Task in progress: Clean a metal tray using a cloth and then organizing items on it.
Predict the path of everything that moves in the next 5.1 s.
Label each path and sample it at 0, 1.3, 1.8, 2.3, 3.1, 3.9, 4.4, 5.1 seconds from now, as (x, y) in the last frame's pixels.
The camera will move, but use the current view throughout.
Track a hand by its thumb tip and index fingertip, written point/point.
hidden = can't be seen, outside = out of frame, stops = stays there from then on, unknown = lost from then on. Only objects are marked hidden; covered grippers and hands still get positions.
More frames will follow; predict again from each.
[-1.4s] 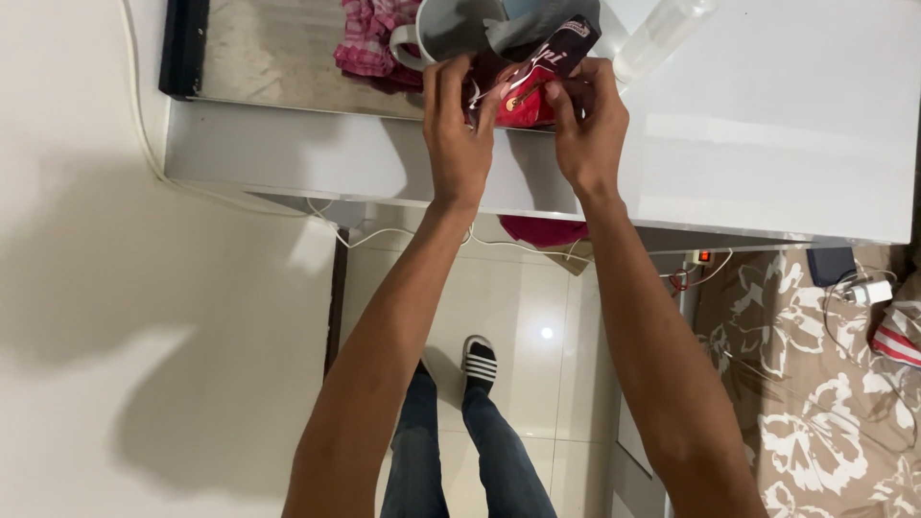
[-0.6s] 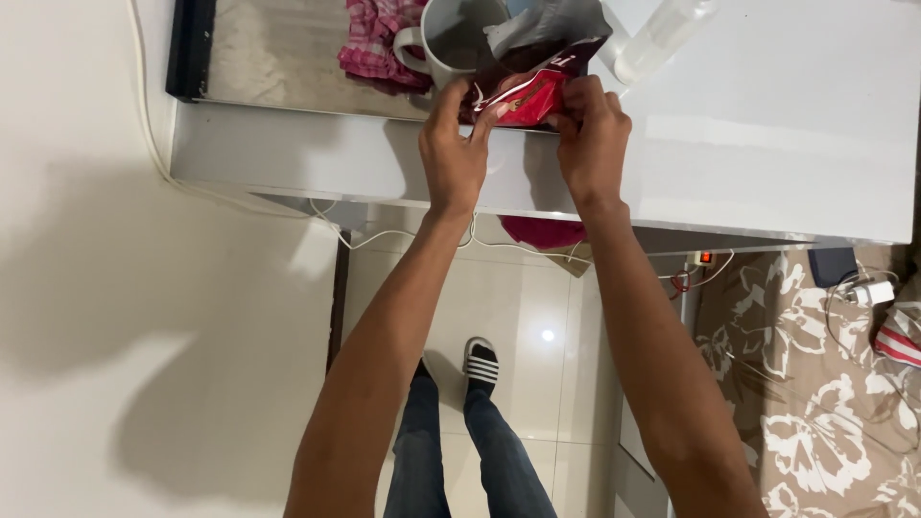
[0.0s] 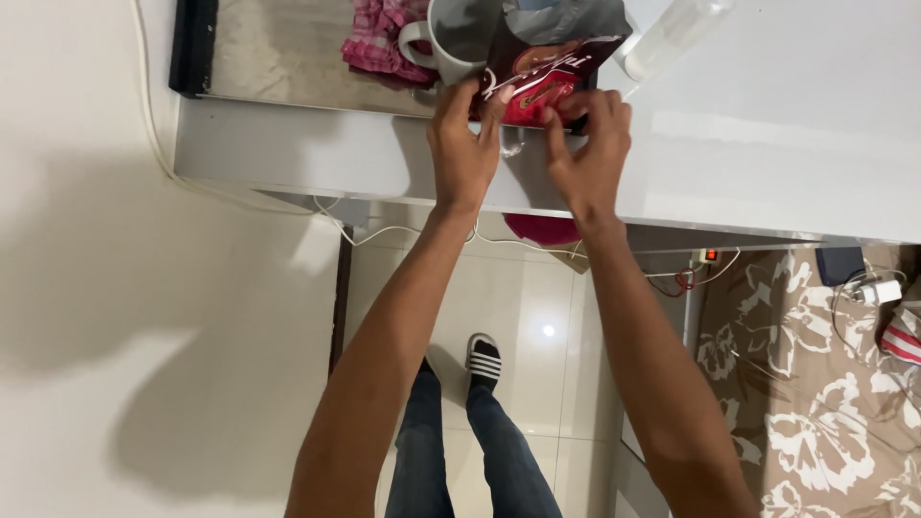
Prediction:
dark brown and red coffee bag: (550, 63) (569, 99) stops
pink checked cloth: (383, 37) (419, 17) (404, 7) (357, 5) outside outside outside outside
left hand: (510, 91)/(492, 77) (337, 31)/outside (336, 32)/outside (309, 30)/outside (334, 42)/outside (288, 24)/outside (255, 7)/outside (264, 19)/outside
right hand: (549, 111)/(563, 110) (363, 88)/(366, 29) (362, 70)/outside (307, 77)/(301, 1) (337, 30)/outside (285, 17)/outside (257, 2)/outside (256, 17)/outside

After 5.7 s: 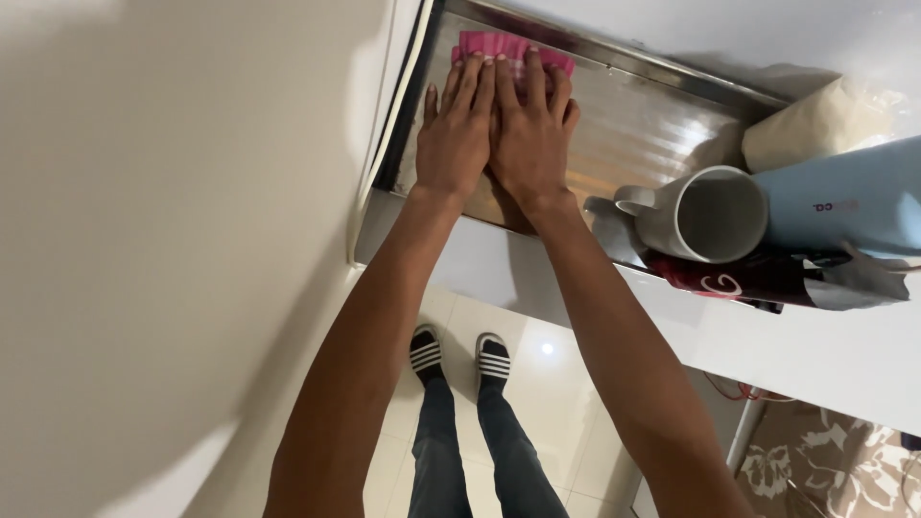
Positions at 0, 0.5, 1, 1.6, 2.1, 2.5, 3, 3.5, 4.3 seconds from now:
pink checked cloth: (511, 72) (505, 72) (500, 66) (486, 73) (490, 116) (486, 128) (471, 99) (460, 83) (464, 66)
left hand: (486, 110)/(489, 61) (478, 110)/(483, 62) (477, 105)/(479, 57) (481, 105)/(482, 55) (475, 161)/(486, 106) (475, 168)/(481, 119) (465, 144)/(467, 94) (457, 125)/(455, 76) (461, 115)/(461, 60)
right hand: (492, 108)/(503, 58) (488, 110)/(495, 60) (485, 112)/(494, 55) (493, 114)/(492, 65) (499, 152)/(497, 112) (490, 177)/(489, 122) (476, 141)/(477, 94) (469, 120)/(467, 75) (470, 106)/(467, 60)

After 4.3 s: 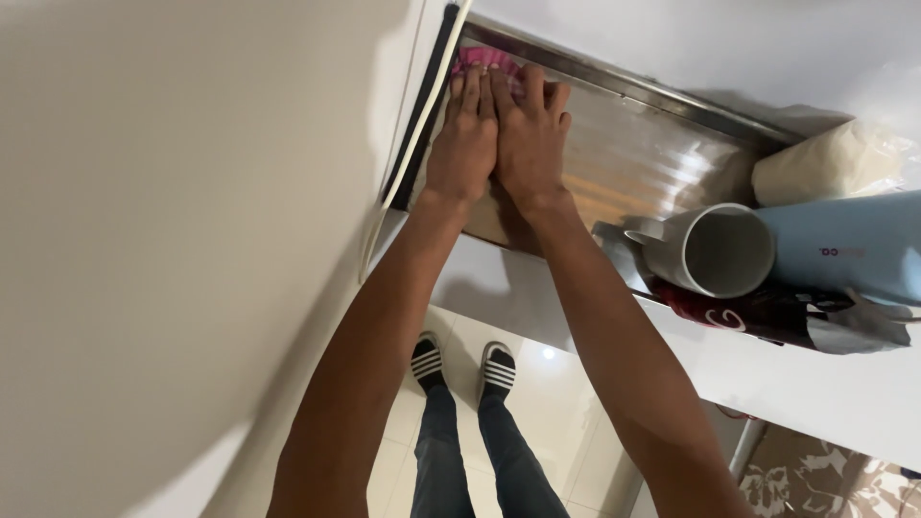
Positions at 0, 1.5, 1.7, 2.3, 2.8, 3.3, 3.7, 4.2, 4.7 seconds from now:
pink checked cloth: (489, 76) (566, 140) (568, 131) (555, 102) (549, 91) (553, 85) (552, 89) (545, 138) (550, 156)
left hand: (483, 124)/(487, 71) (550, 182)/(565, 133) (555, 177)/(567, 124) (543, 147)/(553, 96) (533, 141)/(544, 86) (541, 126)/(548, 77) (533, 146)/(549, 81) (527, 180)/(542, 131) (543, 186)/(536, 148)
right hand: (493, 117)/(494, 71) (567, 181)/(574, 139) (567, 170)/(578, 129) (558, 145)/(565, 97) (553, 134)/(559, 84) (557, 128)/(563, 76) (559, 128)/(560, 84) (547, 176)/(551, 137) (521, 217)/(548, 157)

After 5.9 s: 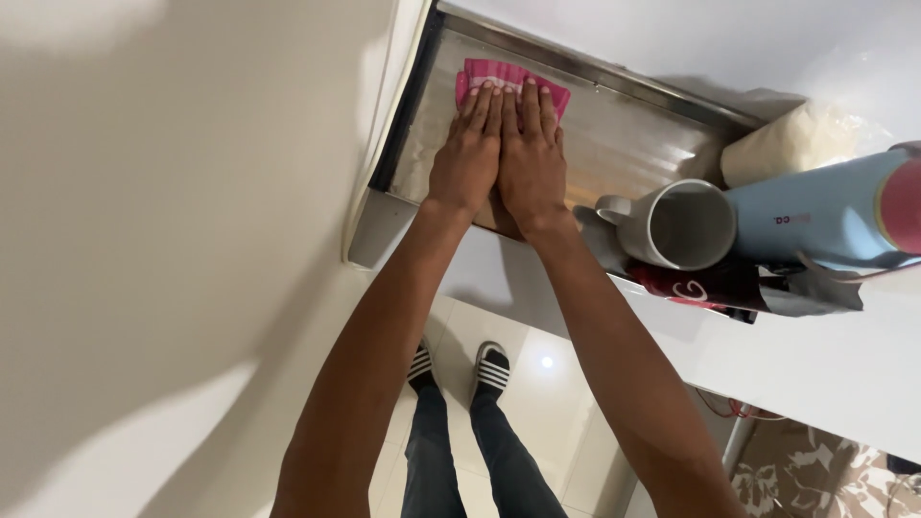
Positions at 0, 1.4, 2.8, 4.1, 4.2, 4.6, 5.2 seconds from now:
pink checked cloth: (509, 98) (536, 127) (558, 102) (532, 118) (527, 127) (504, 160) (501, 148)
left hand: (492, 136)/(497, 89) (527, 166)/(537, 115) (532, 133)/(542, 90) (525, 152)/(534, 111) (523, 160)/(529, 120) (482, 197)/(494, 152) (481, 180)/(487, 139)
right hand: (504, 135)/(511, 90) (543, 168)/(544, 125) (547, 135)/(556, 94) (536, 158)/(539, 120) (532, 164)/(532, 129) (500, 203)/(499, 159) (496, 182)/(495, 142)

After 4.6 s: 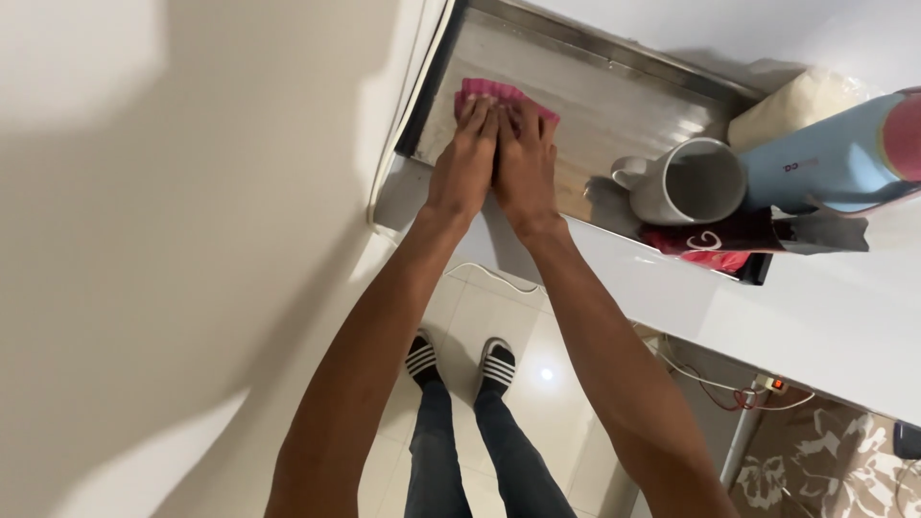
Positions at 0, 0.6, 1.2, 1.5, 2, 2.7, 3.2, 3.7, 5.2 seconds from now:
pink checked cloth: (501, 112) (499, 104) (489, 76) (485, 70) (488, 64) (506, 78) (545, 125) (555, 134) (570, 102)
left hand: (480, 150)/(492, 106) (479, 137)/(486, 96) (472, 109)/(476, 70) (468, 103)/(473, 63) (470, 96)/(474, 57) (489, 116)/(505, 72) (516, 158)/(542, 117) (525, 164)/(541, 128) (547, 124)/(560, 91)
right hand: (496, 153)/(496, 109) (493, 137)/(494, 96) (483, 109)/(484, 69) (481, 102)/(481, 63) (482, 97)/(483, 58) (504, 117)/(507, 75) (543, 160)/(547, 118) (545, 179)/(554, 129) (559, 135)/(567, 94)

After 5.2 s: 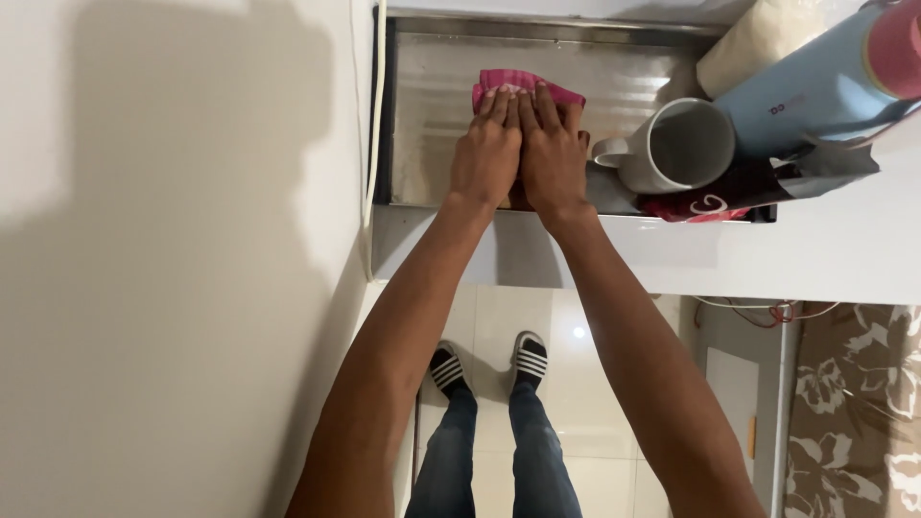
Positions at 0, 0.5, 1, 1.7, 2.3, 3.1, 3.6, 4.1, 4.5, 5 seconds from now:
pink checked cloth: (525, 102) (527, 83) (524, 67) (522, 69) (516, 107) (521, 124) (516, 93) (512, 79) (512, 74) (524, 99)
left hand: (507, 129)/(512, 93) (507, 112)/(512, 75) (505, 100)/(508, 63) (507, 93)/(510, 58) (508, 133)/(517, 96) (500, 155)/(502, 117) (497, 127)/(501, 87) (491, 114)/(495, 72) (488, 110)/(493, 67) (508, 134)/(516, 89)
right hand: (523, 138)/(520, 95) (520, 134)/(524, 76) (515, 103)/(520, 62) (521, 120)/(522, 57) (522, 153)/(525, 99) (518, 162)/(514, 117) (513, 124)/(510, 84) (507, 114)/(505, 71) (507, 110)/(505, 65) (523, 142)/(529, 91)

